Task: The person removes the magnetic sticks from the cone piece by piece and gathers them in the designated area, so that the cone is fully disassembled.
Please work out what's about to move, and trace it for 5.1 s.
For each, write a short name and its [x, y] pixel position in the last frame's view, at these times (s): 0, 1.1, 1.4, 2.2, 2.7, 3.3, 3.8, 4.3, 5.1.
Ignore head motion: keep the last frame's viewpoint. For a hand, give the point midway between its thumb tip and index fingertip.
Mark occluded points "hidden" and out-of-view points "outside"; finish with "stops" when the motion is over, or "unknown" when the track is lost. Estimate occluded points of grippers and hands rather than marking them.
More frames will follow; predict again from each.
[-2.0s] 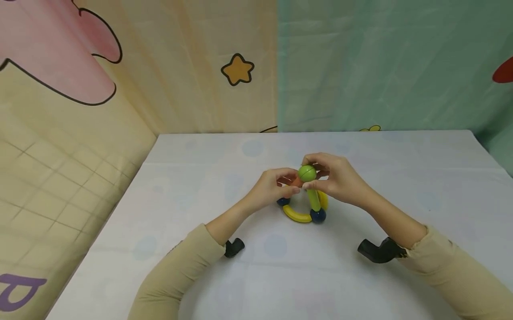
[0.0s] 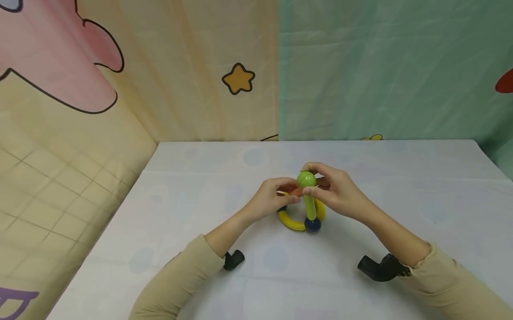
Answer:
green magnetic ball: [306, 180] [308, 179] [308, 180] [310, 179] [316, 169] [346, 156] [355, 155] [354, 156] [348, 155]
right hand: [300, 185] [302, 182] [301, 182] [302, 182] [308, 171] [338, 156] [349, 153] [350, 153] [345, 154]

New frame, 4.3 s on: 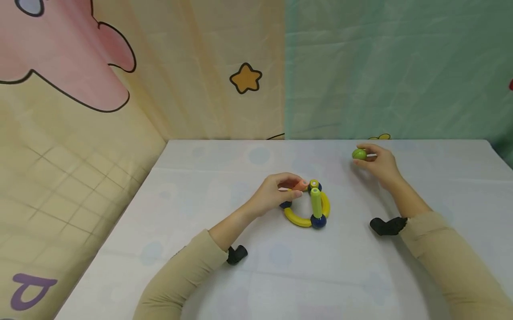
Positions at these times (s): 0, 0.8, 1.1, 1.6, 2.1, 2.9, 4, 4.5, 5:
green magnetic ball: [359, 155] [353, 154] [353, 154] [349, 158] stops
light green magnetic stick: [317, 204] [317, 204] [317, 204] [317, 204] [317, 204] [317, 204] [321, 202] [325, 198] [338, 183]
left hand: [303, 189] [302, 189] [302, 189] [300, 191] [292, 193] [288, 198] stops
right hand: [356, 153] [351, 153] [350, 153] [354, 152] [358, 155] [323, 204] [314, 212] [318, 208] [331, 195]

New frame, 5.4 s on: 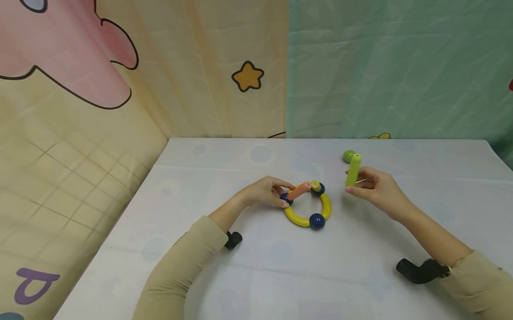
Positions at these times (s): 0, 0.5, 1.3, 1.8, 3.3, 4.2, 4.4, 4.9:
light green magnetic stick: [354, 171] [369, 165] [384, 158] [379, 152] [368, 157] stops
right hand: [345, 182] [364, 176] [380, 167] [377, 163] [367, 159] [324, 184] [319, 187] [315, 190]

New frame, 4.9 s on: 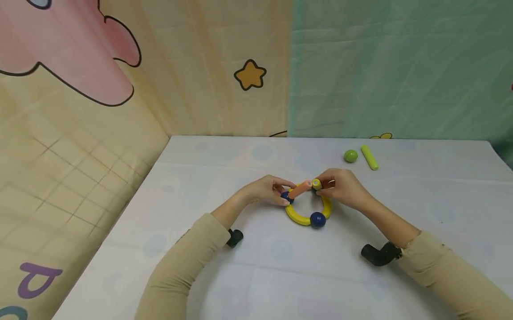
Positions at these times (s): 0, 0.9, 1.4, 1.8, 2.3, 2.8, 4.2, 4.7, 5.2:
straight yellow magnetic stick: [317, 184] [322, 173] [326, 167] [327, 166] [331, 161] [342, 155] [390, 149] [388, 151] [378, 156]
right hand: [316, 189] [318, 181] [321, 176] [321, 176] [326, 172] [340, 163] [385, 157] [387, 159] [383, 161]

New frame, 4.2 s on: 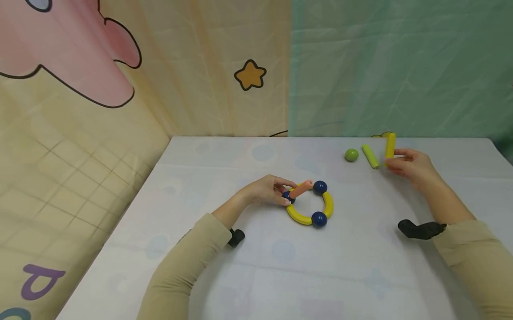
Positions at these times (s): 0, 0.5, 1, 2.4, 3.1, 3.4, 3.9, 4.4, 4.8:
straight yellow magnetic stick: [390, 148] [388, 150] [378, 154] stops
right hand: [386, 155] [388, 157] [384, 160] [385, 156] [347, 168] [328, 178] [307, 189] [296, 192] [295, 189]

